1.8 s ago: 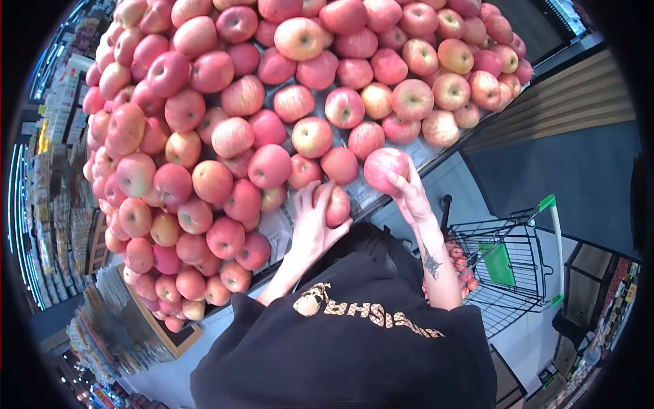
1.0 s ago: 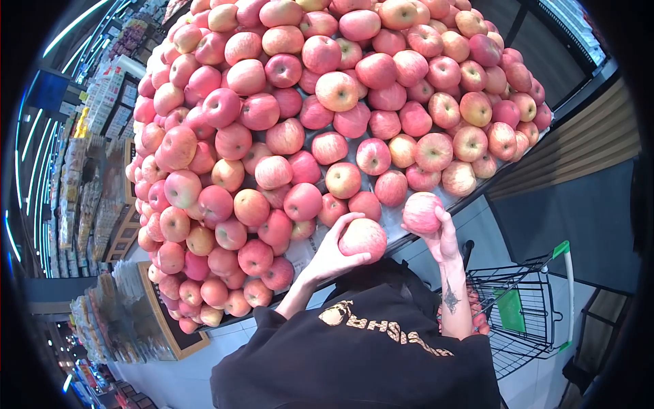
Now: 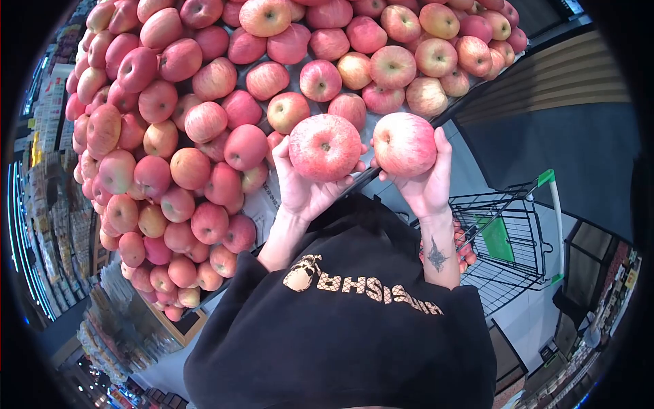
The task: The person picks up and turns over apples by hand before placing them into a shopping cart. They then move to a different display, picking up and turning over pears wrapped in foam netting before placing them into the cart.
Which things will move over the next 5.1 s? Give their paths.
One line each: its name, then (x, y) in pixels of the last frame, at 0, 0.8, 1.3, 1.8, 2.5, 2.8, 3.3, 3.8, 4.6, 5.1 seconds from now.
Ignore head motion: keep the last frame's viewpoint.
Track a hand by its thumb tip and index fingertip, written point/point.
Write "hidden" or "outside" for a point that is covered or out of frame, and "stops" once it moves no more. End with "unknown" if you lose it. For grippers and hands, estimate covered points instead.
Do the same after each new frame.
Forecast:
pink-red striped apple: (404, 144) (390, 145) (379, 154) (372, 152) (364, 161) (355, 172) (358, 178) (417, 226) (418, 283) (420, 282)
red apple: (325, 147) (315, 158) (289, 198) (281, 195) (282, 188) stops
left hand: (279, 133)/(346, 124) (342, 182)/(296, 133) (253, 188)/(294, 176) (301, 207)/(271, 180) (299, 200)/(277, 178) (320, 203)/(292, 166) (364, 214)/(345, 162) (465, 269)/(475, 248) (441, 270)/(446, 267) (443, 300)/(441, 297)
right hand: (446, 125)/(387, 125) (371, 167)/(387, 122) (394, 138)/(351, 145) (368, 155)/(362, 138) (340, 189)/(364, 143) (340, 203)/(349, 151) (354, 205)/(356, 185) (453, 268)/(479, 264) (442, 283)/(433, 300) (434, 286)/(435, 299)

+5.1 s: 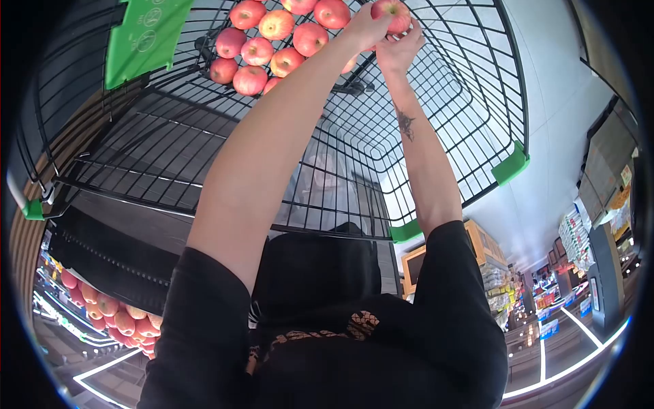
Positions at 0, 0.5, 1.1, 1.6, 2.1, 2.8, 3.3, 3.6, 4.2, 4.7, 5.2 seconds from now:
pink-red striped apple: (391, 15) (402, 9) (416, 29) outside stops
wire shopping cart with green trim: (307, 92) (307, 92) (307, 92) (307, 92) (307, 92) (307, 92) (364, 118) (422, 172) (455, 190) (467, 233) (456, 265)
left hand: (401, 20)/(399, 15) (366, 74)/(359, 55) (400, 57)/(394, 35) (370, 148)/(360, 145) (342, 239)/(332, 227) (372, 290)/(368, 281) (414, 276)/(416, 269) (415, 280)/(414, 274) (417, 287)/(418, 281) (428, 296)/(429, 291) (409, 310)/(408, 305)
right hand: (373, 32)/(412, 19) (369, 21)/(406, 19) (382, 50)/(420, 42) (374, 128)/(382, 104) (348, 235)/(346, 211) (378, 217)/(378, 195) (423, 220)/(431, 206) (461, 249)/(472, 234) (490, 249)/(500, 238) (489, 270)/(498, 260) (479, 287)/(487, 279)

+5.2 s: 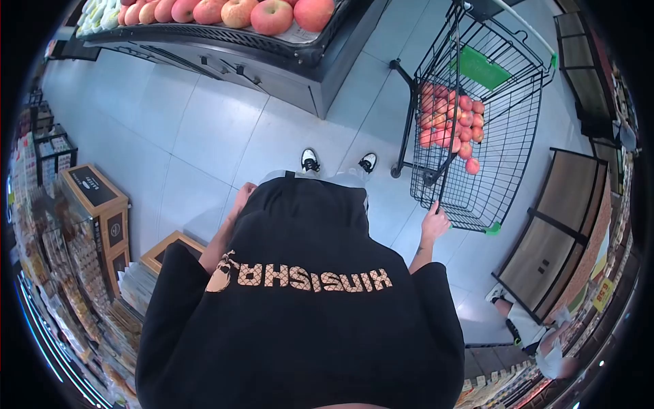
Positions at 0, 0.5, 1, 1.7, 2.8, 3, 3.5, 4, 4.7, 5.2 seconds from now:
wire shopping cart with green trim: (476, 123) (453, 148) (421, 187) (340, 230) (224, 228) (206, 222) (167, 203) (123, 185) (106, 163) (95, 143)
left hand: (257, 187)/(255, 188) (240, 172)/(241, 169) (239, 183)/(244, 176) (322, 193)/(330, 179) (181, 182)/(192, 175) (164, 174)/(176, 169) (136, 153)/(146, 143) (104, 125)/(109, 122) (95, 104)/(98, 103) (89, 105)/(92, 105)
right hand: (437, 203)/(438, 214) (404, 233)/(403, 244) (356, 259)/(358, 269) (259, 266)/(260, 275) (156, 226)/(164, 242) (147, 217)/(155, 232) (120, 206)/(125, 221) (97, 176)/(97, 187) (92, 137)/(95, 142) (91, 113)/(94, 109)

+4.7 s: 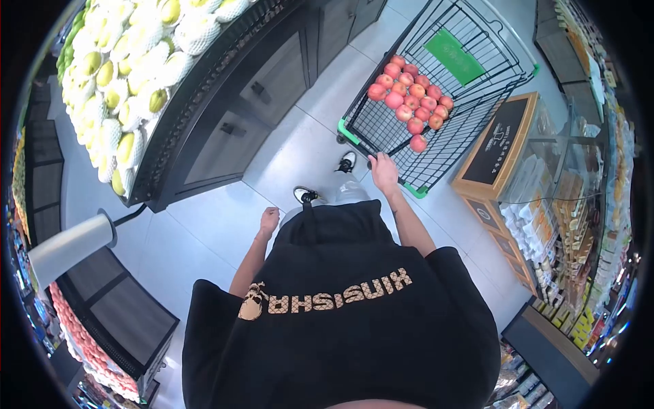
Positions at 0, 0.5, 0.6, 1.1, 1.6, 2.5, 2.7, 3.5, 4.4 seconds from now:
wire shopping cart with green trim: (434, 97) (411, 99) (403, 99) (406, 93) (403, 77) (394, 81) (391, 79) (396, 92) (396, 92)
green pear in white foam net: hidden (108, 138) (108, 138) (108, 138) (108, 138) (101, 115) (100, 117) (159, 83) (219, 82)
left hand: (277, 211)/(278, 209) (263, 239)/(266, 238) (260, 241)/(264, 240) (265, 232)/(270, 232) (241, 201)/(242, 194) (100, 114)/(79, 111) (96, 114)/(77, 111) (98, 85)/(136, 61) (173, 59)/(172, 34)
right hand: (370, 156)/(378, 158) (320, 160)/(321, 145) (314, 162)/(315, 150) (307, 161)/(310, 143) (304, 147)/(309, 143) (298, 137)/(316, 135) (297, 135)/(314, 137) (127, 100)/(156, 28) (189, 93)/(216, 34)

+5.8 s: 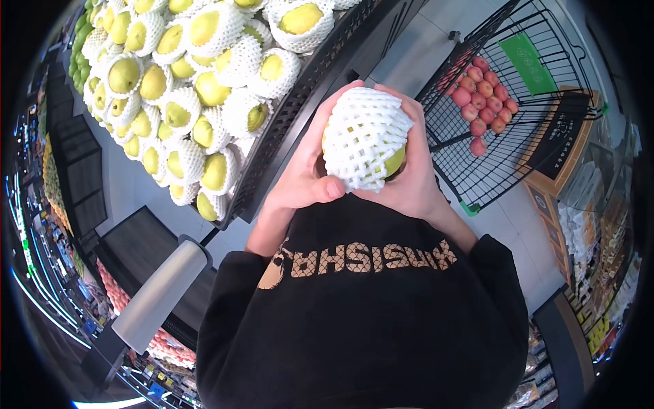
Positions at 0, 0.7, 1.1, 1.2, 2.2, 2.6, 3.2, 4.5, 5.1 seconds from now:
green pear in white foam net: (365, 139) (402, 128) (482, 152) (489, 155) (495, 137) stops
left hand: (347, 191)/(357, 87) (417, 157)/(403, 93) (495, 162)/(497, 133) (500, 158)/(499, 137) (501, 147)/(502, 132) (501, 147)/(504, 134) (496, 144)/(502, 130) (311, 129)/(319, 108) (230, 32)/(180, 19)
right hand: (346, 183)/(384, 88) (441, 151)/(416, 104) (508, 167)/(484, 138) (515, 170)/(496, 146) (500, 149)/(497, 128) (498, 148)/(497, 132) (493, 145)/(489, 131) (407, 126)/(417, 125) (308, 59)/(317, 33)

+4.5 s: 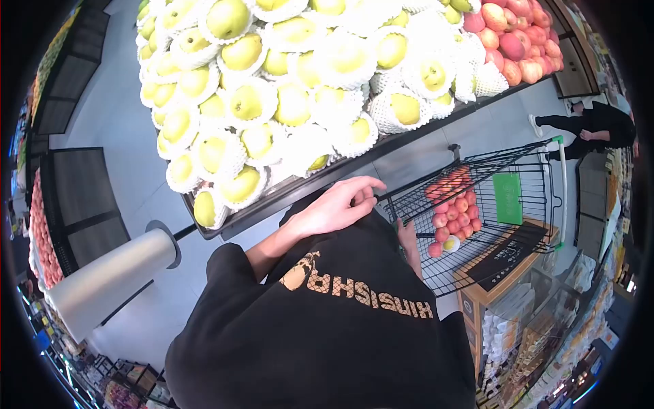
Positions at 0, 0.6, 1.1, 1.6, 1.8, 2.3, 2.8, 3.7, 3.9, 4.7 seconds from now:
green pear in white foam net: (346, 57) (350, 59) (337, 140) (350, 165) (353, 170) (362, 173) (348, 186) (450, 255) (434, 248) (420, 200)
left hand: (369, 205)/(382, 191) (363, 81)/(341, 30) (323, 161)/(327, 90) (333, 202)/(342, 113) (338, 207)/(352, 124) (348, 214)/(349, 126) (343, 229)/(338, 147) (445, 261)/(459, 238) (436, 244)/(433, 241) (433, 205)/(422, 194)
right hand: (398, 217)/(404, 218) (404, 154)/(419, 137) (314, 189)/(353, 98) (334, 203)/(371, 123) (344, 226)/(366, 139) (346, 207)/(401, 141) (336, 235)/(376, 158) (443, 266)/(465, 257) (437, 254)/(441, 253) (426, 201)/(416, 207)

